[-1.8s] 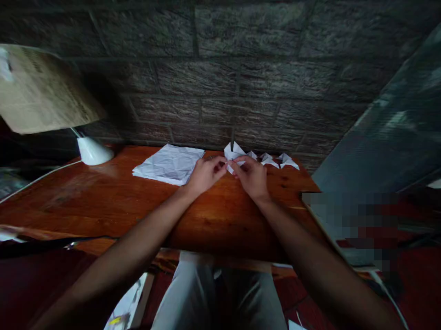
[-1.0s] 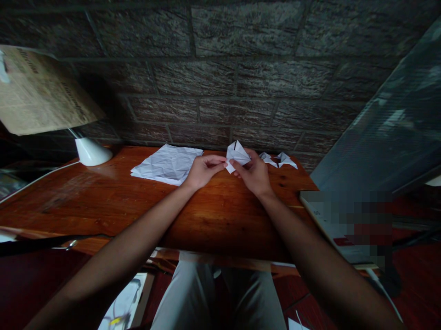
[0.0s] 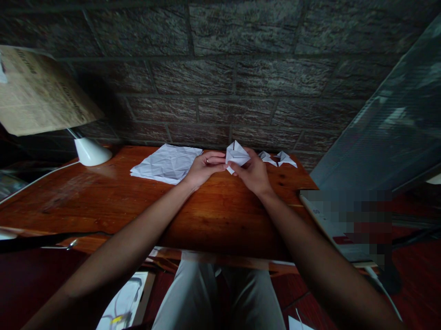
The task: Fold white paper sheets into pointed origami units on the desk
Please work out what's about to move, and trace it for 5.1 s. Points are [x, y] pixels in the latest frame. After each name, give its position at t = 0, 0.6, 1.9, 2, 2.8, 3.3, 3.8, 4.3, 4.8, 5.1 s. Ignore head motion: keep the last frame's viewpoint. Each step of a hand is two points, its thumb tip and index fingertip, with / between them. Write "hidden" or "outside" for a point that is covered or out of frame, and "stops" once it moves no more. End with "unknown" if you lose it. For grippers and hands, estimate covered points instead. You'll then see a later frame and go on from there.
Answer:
white folded paper origami unit: [236, 156] [237, 156] [235, 159] [234, 158] [233, 162] [231, 170] [224, 171] [224, 173] stops
left hand: [230, 167]/[227, 155] [225, 162]/[225, 156] [226, 164]/[224, 160] [226, 163]/[224, 159] [226, 160]/[225, 153] [228, 163]/[226, 156] [227, 162]/[228, 160] [228, 165]/[228, 162] stops
right hand: [229, 163]/[235, 148] [229, 163]/[236, 147] [226, 165]/[231, 153] [227, 165]/[231, 153] [232, 155]/[234, 157] [232, 160]/[234, 157] [229, 162]/[231, 162] [229, 164]/[230, 164] stops

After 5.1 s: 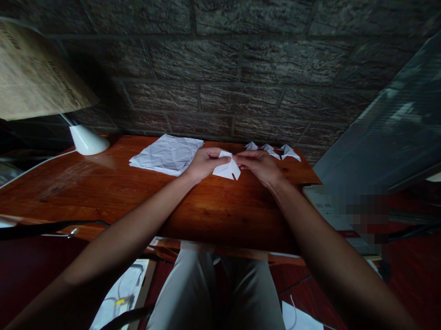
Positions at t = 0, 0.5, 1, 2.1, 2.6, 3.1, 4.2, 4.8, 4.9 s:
left hand: [232, 160]/[231, 156] [232, 154]/[232, 155] [232, 155]/[230, 158] [229, 147]/[229, 149] [232, 150]/[235, 149] [231, 150]/[234, 150] [233, 157]/[236, 154] stops

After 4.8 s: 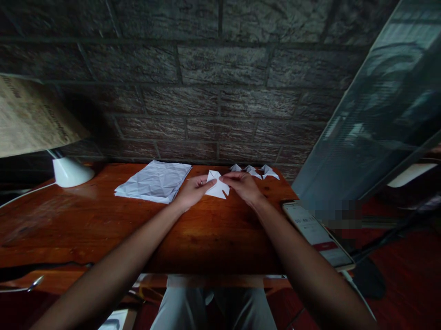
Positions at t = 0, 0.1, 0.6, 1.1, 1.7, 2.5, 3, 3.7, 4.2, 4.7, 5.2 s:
left hand: [220, 181]/[222, 181] [220, 179]/[222, 181] [218, 180]/[218, 187] [219, 183]/[221, 184] [219, 184]/[222, 180] [213, 175]/[214, 169] [211, 170]/[213, 173] [210, 172]/[216, 170] [212, 173]/[215, 173] [213, 179]/[216, 174] [215, 181]/[217, 175]
right hand: [221, 178]/[221, 179] [221, 178]/[221, 179] [219, 183]/[220, 178] [220, 184]/[219, 179] [220, 180]/[221, 177] [218, 183]/[218, 178] [216, 184]/[215, 179] [213, 189]/[212, 184] [212, 189]/[216, 190] [214, 185]/[217, 187] [216, 183]/[218, 184]

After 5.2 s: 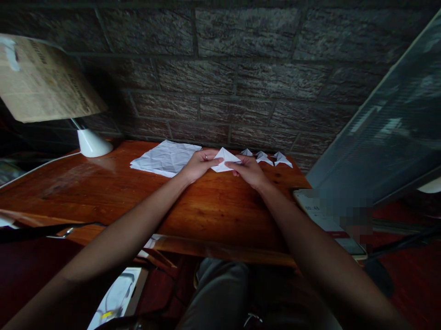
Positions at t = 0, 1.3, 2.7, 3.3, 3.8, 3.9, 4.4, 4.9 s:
white folded paper origami unit: [225, 160] [217, 163] [222, 163] [225, 161] [228, 163] [228, 164] [228, 169] [227, 170]
left hand: [225, 160]/[227, 155] [218, 147]/[221, 153] [223, 153]/[225, 154] [224, 158]/[227, 153] [227, 160]/[227, 156] stops
right hand: [225, 162]/[227, 164] [222, 156]/[227, 168] [225, 156]/[227, 167] [228, 156]/[229, 162] [230, 154]/[229, 159] [232, 152]/[230, 159] [229, 155]/[228, 160] [228, 159]/[227, 158]

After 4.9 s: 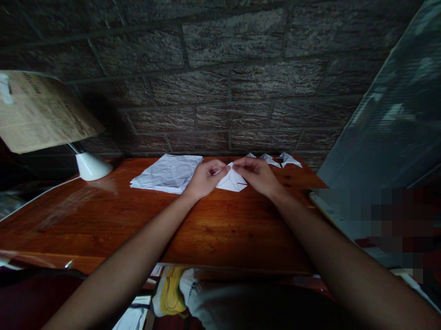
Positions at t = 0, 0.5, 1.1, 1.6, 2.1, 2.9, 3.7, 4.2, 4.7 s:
white folded paper origami unit: [232, 179] [234, 178] [234, 181] [229, 168] [230, 168] [232, 172] [225, 179] stops
right hand: [232, 167]/[230, 167] [232, 167]/[231, 167] [233, 166]/[232, 168] [231, 166]/[231, 166] [235, 165]/[234, 165] [235, 168]/[233, 168] [227, 172]/[227, 174] stops

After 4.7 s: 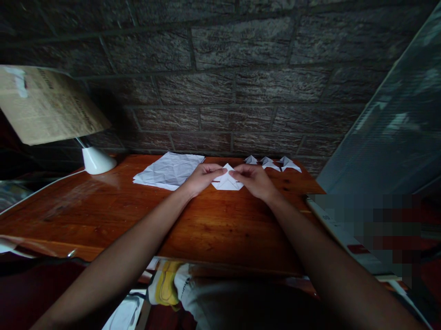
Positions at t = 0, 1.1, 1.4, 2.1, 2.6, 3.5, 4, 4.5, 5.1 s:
left hand: [227, 170]/[227, 174] [230, 168]/[228, 170] [229, 169]/[227, 172] [227, 163]/[225, 171] [230, 169]/[232, 169] [229, 167]/[228, 168] stops
right hand: [229, 172]/[230, 176] [224, 177]/[224, 182] [224, 178]/[226, 183] [224, 179]/[228, 184] [224, 180]/[229, 185] [228, 174]/[227, 177] [226, 173]/[227, 177] [226, 172]/[226, 177] [224, 175]/[227, 181]

